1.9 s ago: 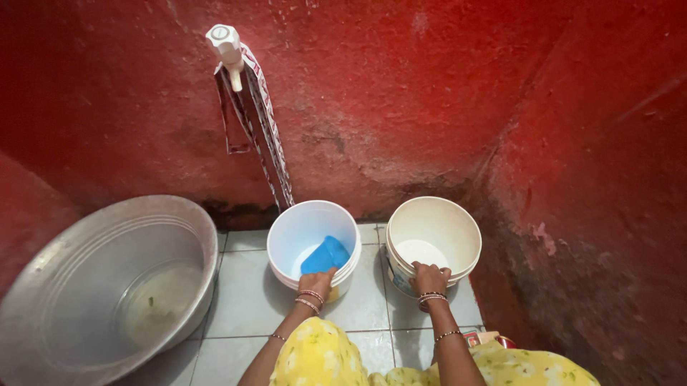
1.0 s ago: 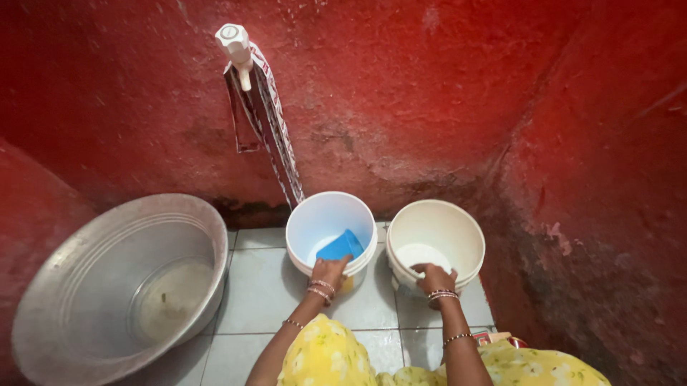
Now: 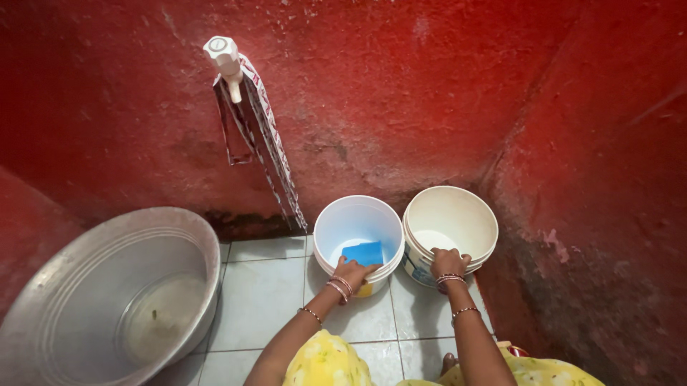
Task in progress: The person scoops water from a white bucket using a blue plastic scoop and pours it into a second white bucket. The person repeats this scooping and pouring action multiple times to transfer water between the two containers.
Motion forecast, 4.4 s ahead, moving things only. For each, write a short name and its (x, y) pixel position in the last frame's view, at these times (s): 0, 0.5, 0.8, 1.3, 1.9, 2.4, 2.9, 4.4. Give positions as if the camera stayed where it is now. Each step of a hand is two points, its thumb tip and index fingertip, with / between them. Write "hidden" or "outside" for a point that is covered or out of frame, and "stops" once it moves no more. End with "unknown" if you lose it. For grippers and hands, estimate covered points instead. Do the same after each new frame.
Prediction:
white plastic bucket with blue scoop: (359, 242) (339, 257) (338, 261) (339, 255) stops
cream plastic bucket with blue label: (450, 233) (441, 237) (439, 239) (439, 239) (439, 234) (440, 270) (451, 261) (440, 260)
left hand: (365, 276)/(379, 267) (343, 299)/(349, 287) (342, 301)/(349, 286) (307, 337)/(304, 320) (348, 285)/(345, 263) (357, 297)/(365, 276) (356, 287)/(367, 276) (345, 298)/(367, 279)
right hand: (440, 261)/(431, 255) (416, 267)/(419, 251) (376, 286)/(364, 262) (371, 297)/(359, 273) (429, 263)/(431, 245) (405, 302)/(408, 287) (401, 268)/(407, 260) (411, 281)/(401, 267)

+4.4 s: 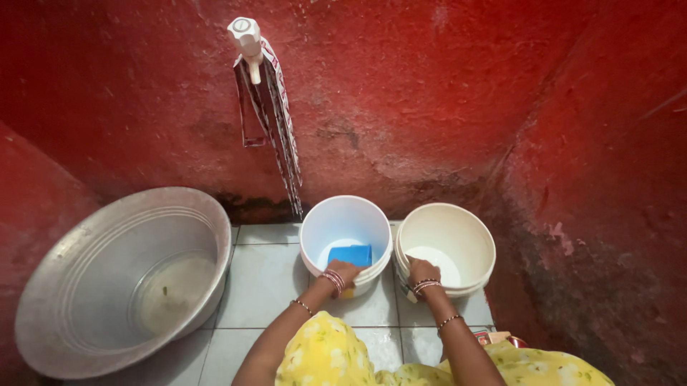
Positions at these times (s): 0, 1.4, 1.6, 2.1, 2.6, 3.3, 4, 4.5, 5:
white plastic bucket with blue scoop: (346, 243) (341, 280) (341, 278) (343, 278) (297, 248) (364, 254) (422, 316) (439, 306) (439, 258)
cream plastic bucket with blue label: (444, 251) (444, 267) (442, 253) (453, 227) (452, 230) (452, 226) (441, 228) (355, 235) (332, 272)
left hand: (350, 285)/(372, 268) (389, 304)/(381, 296) (384, 286)/(384, 285) (391, 294)/(384, 283) (330, 254)/(332, 248) (390, 281)/(391, 280) (426, 382)/(439, 369) (443, 367)/(445, 358) (408, 276)/(410, 254)
right hand: (415, 271)/(406, 257) (417, 302)/(408, 283) (420, 278)/(406, 268) (430, 249)/(435, 251) (429, 252)/(435, 250) (434, 252)/(434, 246) (420, 247)/(411, 241) (350, 275)/(343, 272) (347, 311)/(347, 304)

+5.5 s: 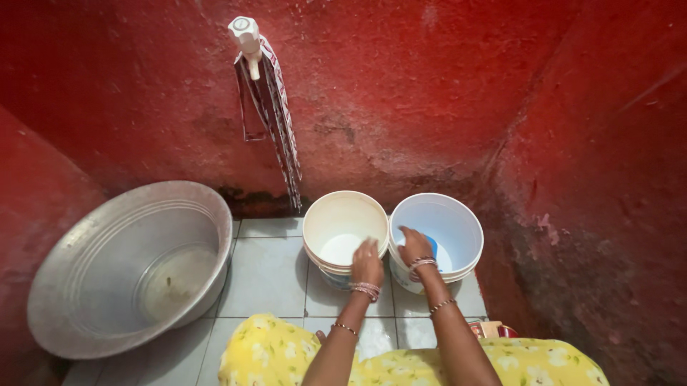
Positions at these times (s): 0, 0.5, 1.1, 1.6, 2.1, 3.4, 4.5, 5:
white plastic bucket with blue scoop: (436, 241) (438, 268) (439, 237) (446, 226) (442, 240) (433, 247) (440, 268) (444, 229)
cream plastic bucket with blue label: (346, 236) (341, 274) (313, 246) (318, 242) (354, 261) (337, 247) (345, 264) (345, 229)
left hand: (377, 261)/(374, 244) (381, 301)/(378, 285) (355, 253)/(347, 237) (352, 253)/(356, 242) (395, 290)/(392, 276) (383, 261)/(376, 246) (388, 263)/(387, 256) (377, 238)/(384, 223)
right hand: (399, 246)/(401, 228) (417, 306)/(410, 286) (422, 260)/(410, 248) (423, 250)/(421, 242) (421, 271)/(421, 262) (437, 286)/(416, 267) (402, 289)/(394, 265) (428, 251)/(412, 235)

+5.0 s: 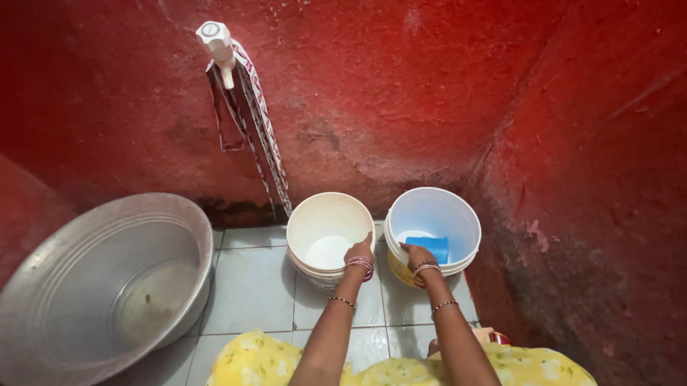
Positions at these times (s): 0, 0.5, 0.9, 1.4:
cream plastic bucket with blue label: (331, 238) (322, 245) (281, 260) (321, 243)
left hand: (364, 246)/(371, 230) (353, 259)/(357, 246) (324, 258)/(317, 243) (354, 252)/(360, 239)
right hand: (416, 257)/(400, 242) (415, 262)/(411, 256) stops

